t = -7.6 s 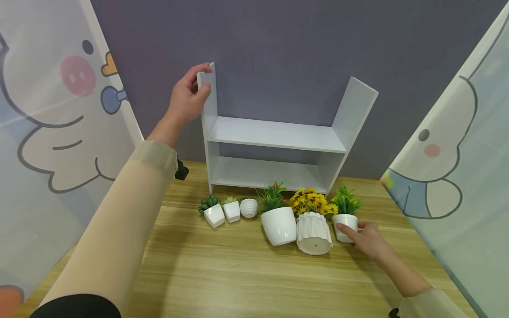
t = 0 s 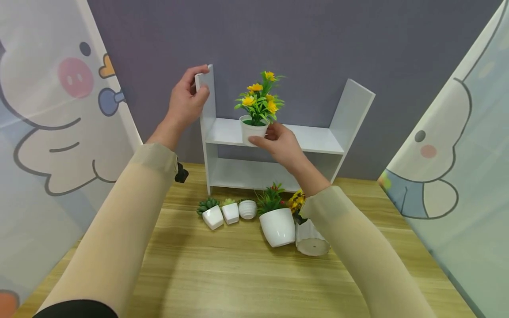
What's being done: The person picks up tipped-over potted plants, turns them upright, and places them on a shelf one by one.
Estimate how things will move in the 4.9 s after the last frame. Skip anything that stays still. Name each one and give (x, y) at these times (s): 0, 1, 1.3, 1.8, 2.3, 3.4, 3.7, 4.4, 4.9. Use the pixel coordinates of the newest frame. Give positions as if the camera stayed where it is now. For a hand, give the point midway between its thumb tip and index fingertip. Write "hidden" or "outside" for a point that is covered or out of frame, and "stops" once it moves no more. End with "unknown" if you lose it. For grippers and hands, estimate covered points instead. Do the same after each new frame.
yellow-flowered leafy plant in small white pot: (257, 117) (239, 116) stops
right hand: (254, 131) (237, 126) (236, 128) (236, 128) (237, 127) (239, 129) (246, 132) (304, 191) (322, 228)

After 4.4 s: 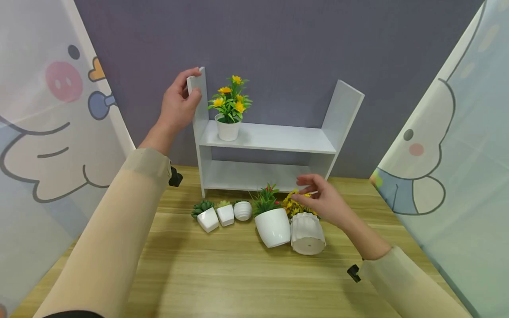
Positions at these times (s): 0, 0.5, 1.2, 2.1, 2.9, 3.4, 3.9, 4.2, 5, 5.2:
sunflowers in ribbed white pot: (305, 223) (305, 223) (304, 216) (307, 217) (314, 213) (314, 210) (313, 211) (313, 207) stops
right hand: (296, 189) (315, 226) (314, 230) (318, 229) (326, 228) (328, 226) (327, 225) (326, 222) (329, 225) (331, 228)

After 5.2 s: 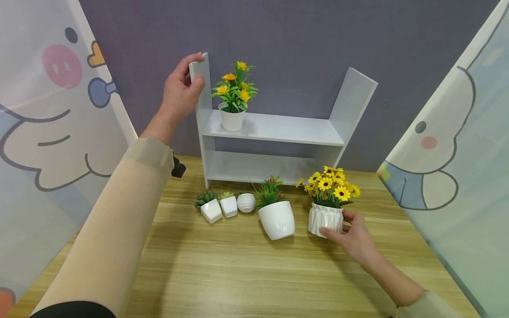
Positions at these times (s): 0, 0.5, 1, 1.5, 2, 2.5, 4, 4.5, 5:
sunflowers in ribbed white pot: (327, 204) (324, 201) (320, 200) (319, 202) (320, 204) (321, 204) (330, 190) (328, 171) (323, 142)
right hand: (337, 224) (332, 220) (327, 217) (323, 217) (317, 216) (319, 218) (329, 205) (329, 187) (324, 158)

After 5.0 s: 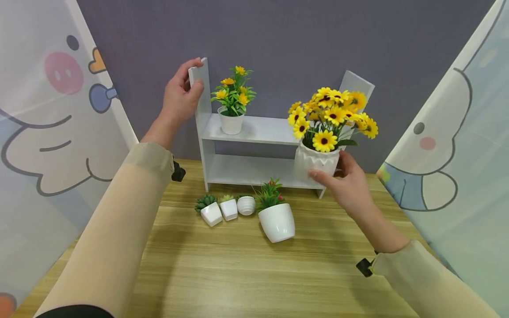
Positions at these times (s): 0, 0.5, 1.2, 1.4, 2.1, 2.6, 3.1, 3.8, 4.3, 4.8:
sunflowers in ribbed white pot: (321, 144) (308, 119) (288, 111) (285, 108) (281, 105) (277, 106) stops
right hand: (322, 160) (307, 135) (288, 126) (285, 125) (280, 124) (278, 123) (276, 124) (283, 124) (299, 147) (304, 209)

